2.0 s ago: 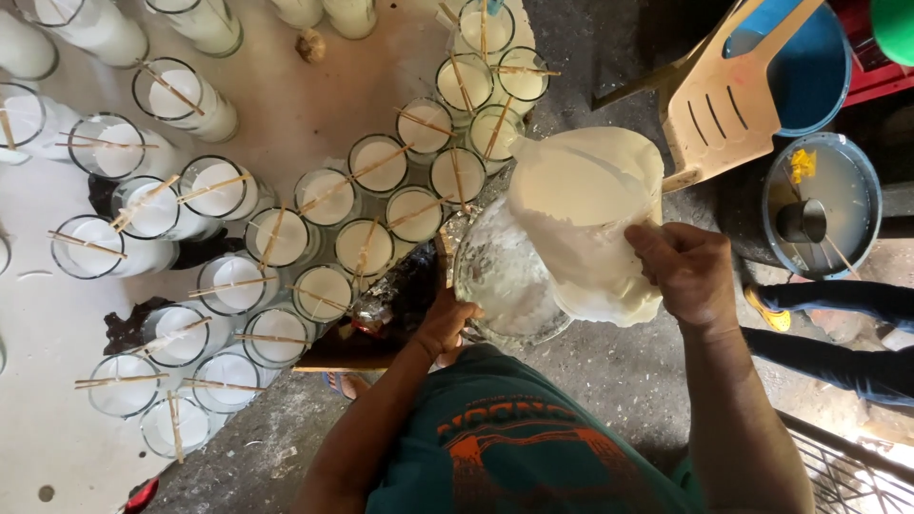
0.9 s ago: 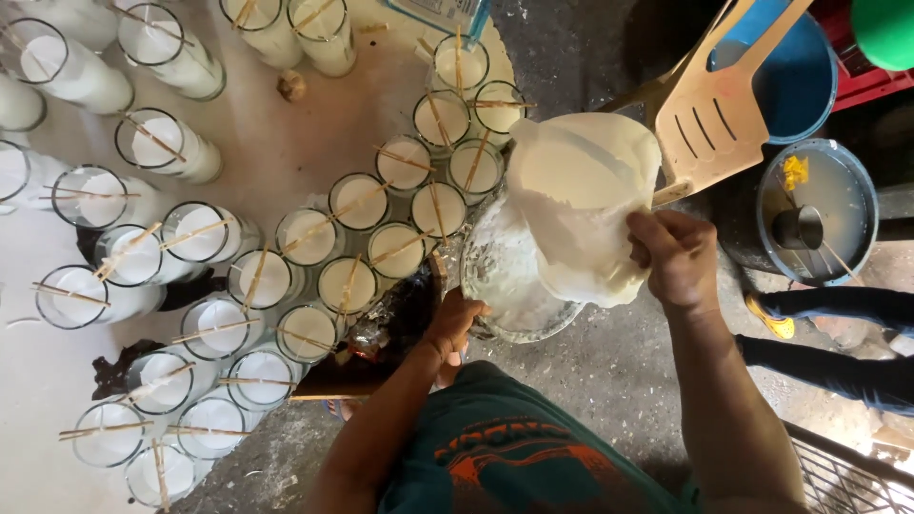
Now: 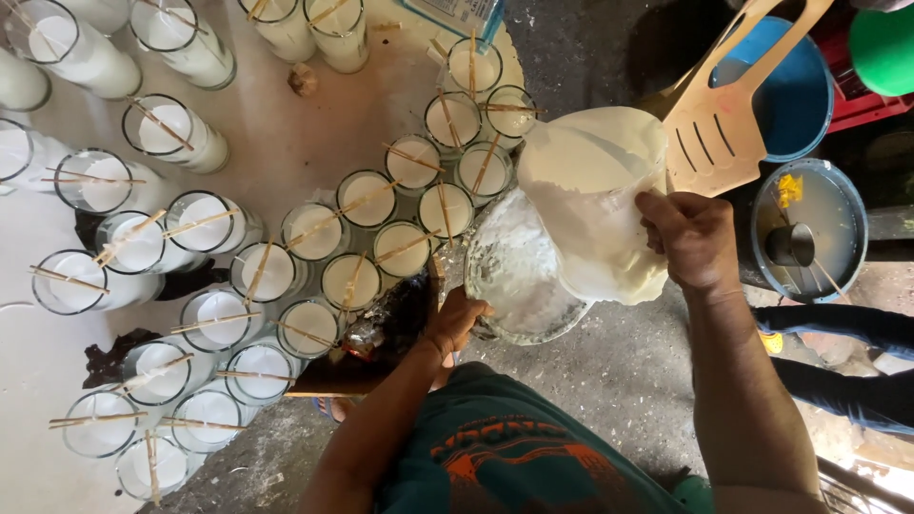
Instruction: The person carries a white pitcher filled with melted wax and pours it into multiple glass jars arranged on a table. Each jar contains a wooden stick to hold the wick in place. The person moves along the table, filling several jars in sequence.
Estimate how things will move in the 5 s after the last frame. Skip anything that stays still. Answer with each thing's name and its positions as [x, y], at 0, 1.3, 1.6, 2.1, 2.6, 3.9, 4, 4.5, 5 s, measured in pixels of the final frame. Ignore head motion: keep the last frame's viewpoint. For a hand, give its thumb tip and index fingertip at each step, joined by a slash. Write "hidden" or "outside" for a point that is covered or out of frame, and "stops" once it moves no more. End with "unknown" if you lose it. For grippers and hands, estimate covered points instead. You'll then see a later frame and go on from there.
white plastic pitcher: [596, 203] [592, 191] [577, 183] [571, 176] [572, 176] [583, 146] stops
right hand: [644, 201]/[649, 231] [646, 195]/[650, 227] [640, 186]/[666, 226] [628, 176]/[651, 211] [628, 172]/[650, 206] [636, 134]/[656, 177] [636, 129]/[656, 172] [641, 122]/[662, 163] [640, 123]/[665, 162]

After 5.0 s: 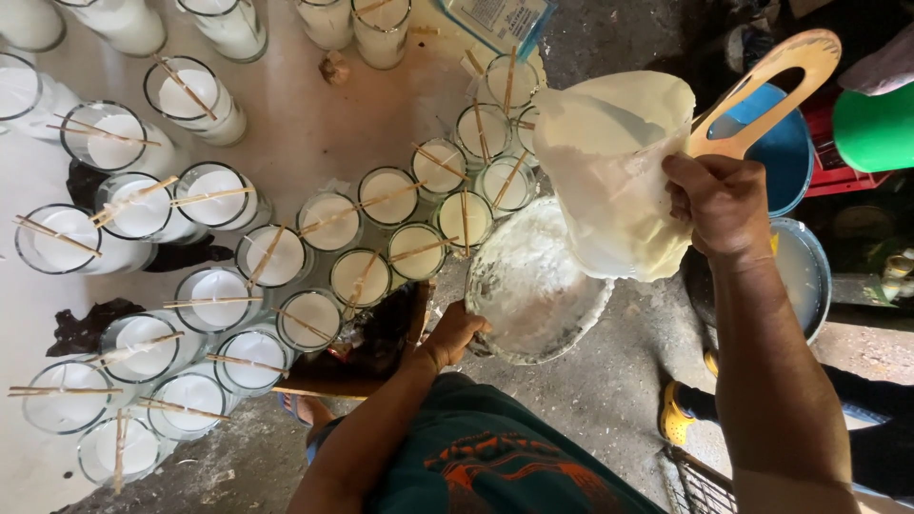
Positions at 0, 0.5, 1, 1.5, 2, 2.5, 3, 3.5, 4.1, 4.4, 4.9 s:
white plastic pitcher: [615, 171] [619, 176] [582, 229] [541, 253] [540, 259] [539, 264] [536, 265] [535, 269] [494, 299] [482, 304] [479, 306]
wax-coated round metal plate: [537, 283] [530, 285] [512, 305] [493, 321] [488, 322] [487, 325] [483, 326] [475, 329] [455, 347] [434, 359] [433, 358]
left hand: [490, 327]/[480, 324] [485, 330]/[475, 327] [470, 347]/[458, 346] [453, 359]/[436, 355] [454, 380]/[443, 373] [452, 377]/[435, 378] [442, 369]/[419, 374] [435, 372]/[418, 371] [423, 383]/[396, 361] [407, 390]/[377, 304] [403, 391]/[377, 304]
right hand: [668, 162]/[689, 202] [672, 181]/[683, 223] [649, 247]/[660, 297] [601, 264]/[626, 313] [599, 264]/[618, 311] [597, 266]/[620, 313] [594, 266]/[616, 315] [597, 281]/[622, 334] [556, 317]/[559, 367] [544, 322]/[544, 371] [537, 315]/[544, 362]

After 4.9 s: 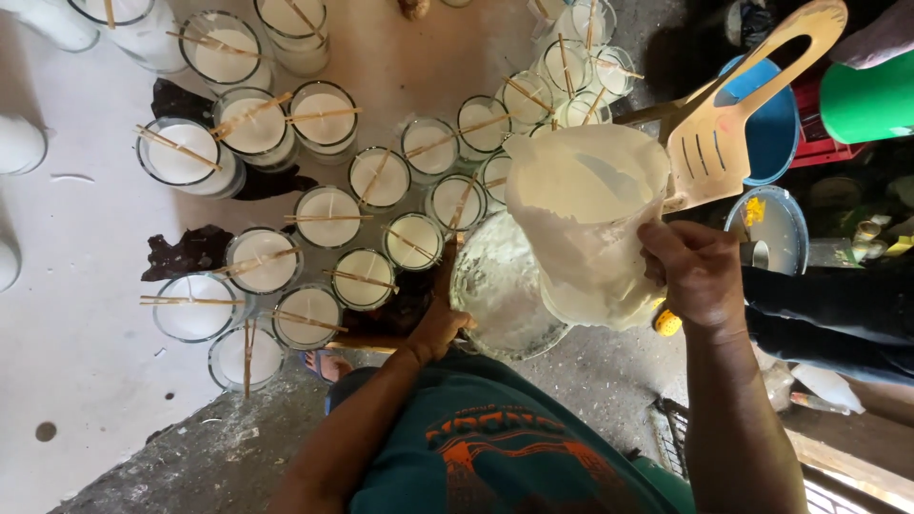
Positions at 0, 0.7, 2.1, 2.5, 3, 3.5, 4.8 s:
white plastic pitcher: [588, 221] [587, 226] [559, 233] [554, 234] [549, 236] [549, 236] [502, 262]
wax-coated round metal plate: [511, 287] [507, 290] [500, 294] [500, 298] [490, 301] [493, 300] [467, 324]
left hand: [484, 318]/[455, 238] [482, 322]/[452, 240] [470, 325]/[445, 298] [469, 337]/[450, 316] [455, 333]/[441, 266] [455, 334]/[445, 327] [430, 352]/[412, 347]
right hand: [646, 226]/[657, 266] [644, 231]/[652, 272] [617, 246]/[625, 293] [615, 242]/[623, 289] [608, 241]/[627, 285] [609, 240]/[625, 285] [567, 274]/[593, 322]

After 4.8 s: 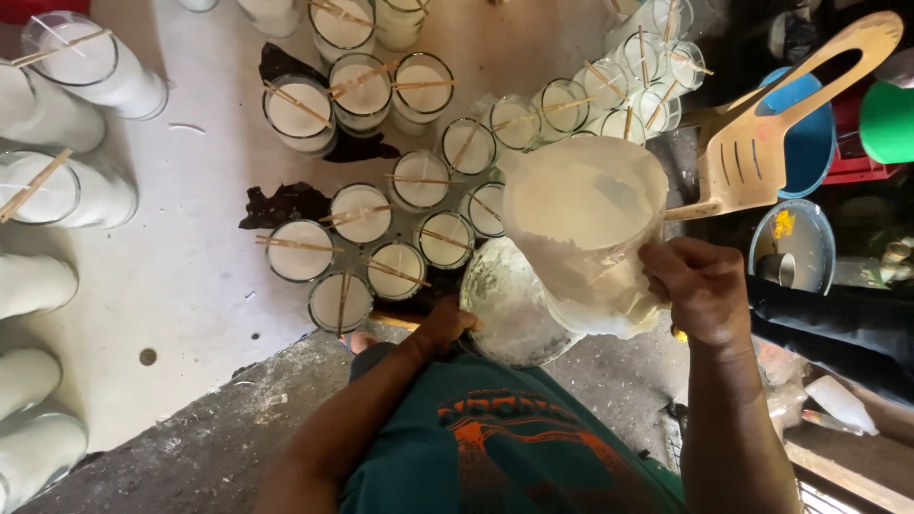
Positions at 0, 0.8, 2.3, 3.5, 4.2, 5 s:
white plastic pitcher: [586, 233] [580, 233] [554, 249] [537, 263] [535, 280] [480, 330]
wax-coated round metal plate: [518, 301] [517, 300] [505, 311] [487, 320] [483, 335] [411, 371]
left hand: [481, 325]/[465, 319] [480, 324]/[461, 323] [470, 331]/[451, 324] [444, 349]/[433, 343] [433, 383]/[440, 370] [346, 389]/[357, 381]
right hand: [648, 247]/[673, 291] [639, 246]/[660, 287] [620, 272]/[646, 317] [602, 278]/[621, 325] [589, 279]/[603, 319] [537, 375]/[529, 424]

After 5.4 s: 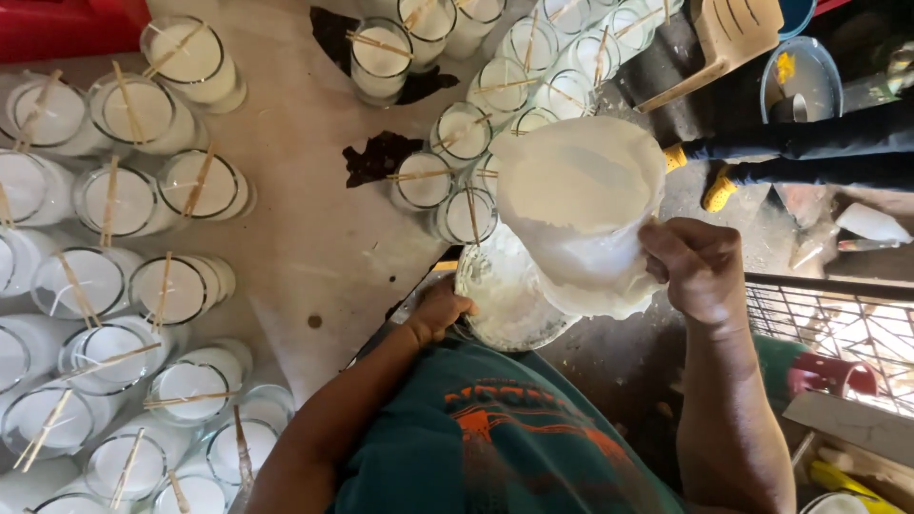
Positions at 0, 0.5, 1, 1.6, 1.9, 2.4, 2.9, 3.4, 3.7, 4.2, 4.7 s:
white plastic pitcher: [581, 213] [578, 214] [577, 213] [576, 218] [577, 219] [551, 232] [542, 237] [541, 238] [552, 242] [575, 285] [547, 344]
wax-coated round metal plate: [517, 288] [520, 287] [521, 288] [521, 289] [521, 290] [515, 297] [513, 302] [513, 300] [512, 305] [512, 311] [463, 356]
left hand: [477, 309]/[481, 291] [485, 320]/[485, 298] [484, 316]/[486, 302] [483, 318]/[471, 291] [485, 317]/[464, 286] [482, 322]/[478, 305] [479, 316]/[473, 313] [480, 314]/[477, 311] [478, 318]/[474, 314] [481, 341]/[478, 334] [463, 399]/[423, 381]
right hand: [649, 227]/[666, 274] [647, 230]/[648, 261] [644, 227]/[643, 248] [639, 227]/[645, 261] [642, 232]/[643, 262] [623, 250]/[629, 287] [608, 260]/[630, 288] [608, 260]/[634, 292] [621, 271]/[640, 308] [647, 315]/[673, 342] [620, 354]/[644, 380]

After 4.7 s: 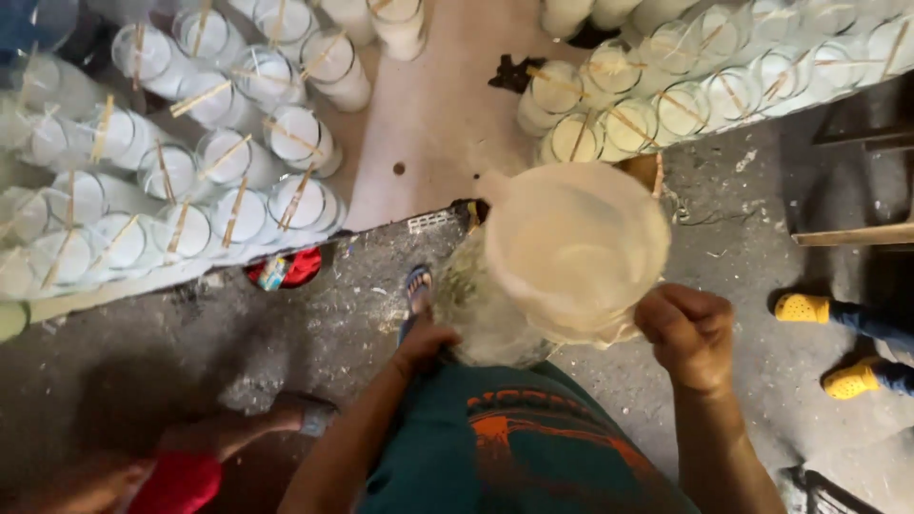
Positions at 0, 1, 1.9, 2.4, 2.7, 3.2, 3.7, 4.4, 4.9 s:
white plastic pitcher: [577, 253] [481, 218] [476, 92] [437, 111] [426, 107] [428, 100] [438, 89] [432, 100] [422, 111]
wax-coated round metal plate: [488, 303] [441, 291] [449, 172] [453, 112] stops
glass candle jar with wooden stick: [566, 14] [566, 14] [566, 14] [566, 14] [566, 14] outside [564, 14] [565, 13] outside
left hand: [466, 333]/[442, 303] [419, 342]/[417, 327] [435, 257]/[432, 252] [384, 263]/[388, 263] [280, 90]/[284, 80] [546, 9]/outside [560, 34]/outside [544, 34]/outside outside
right hand: [643, 297]/[654, 335] [562, 263]/[575, 298] [538, 144]/[529, 184] [497, 163]/[510, 193] [477, 172]/[510, 198] [479, 156]/[474, 162] [482, 152]/[482, 167] [474, 166]/[503, 192] [468, 181]/[492, 191]

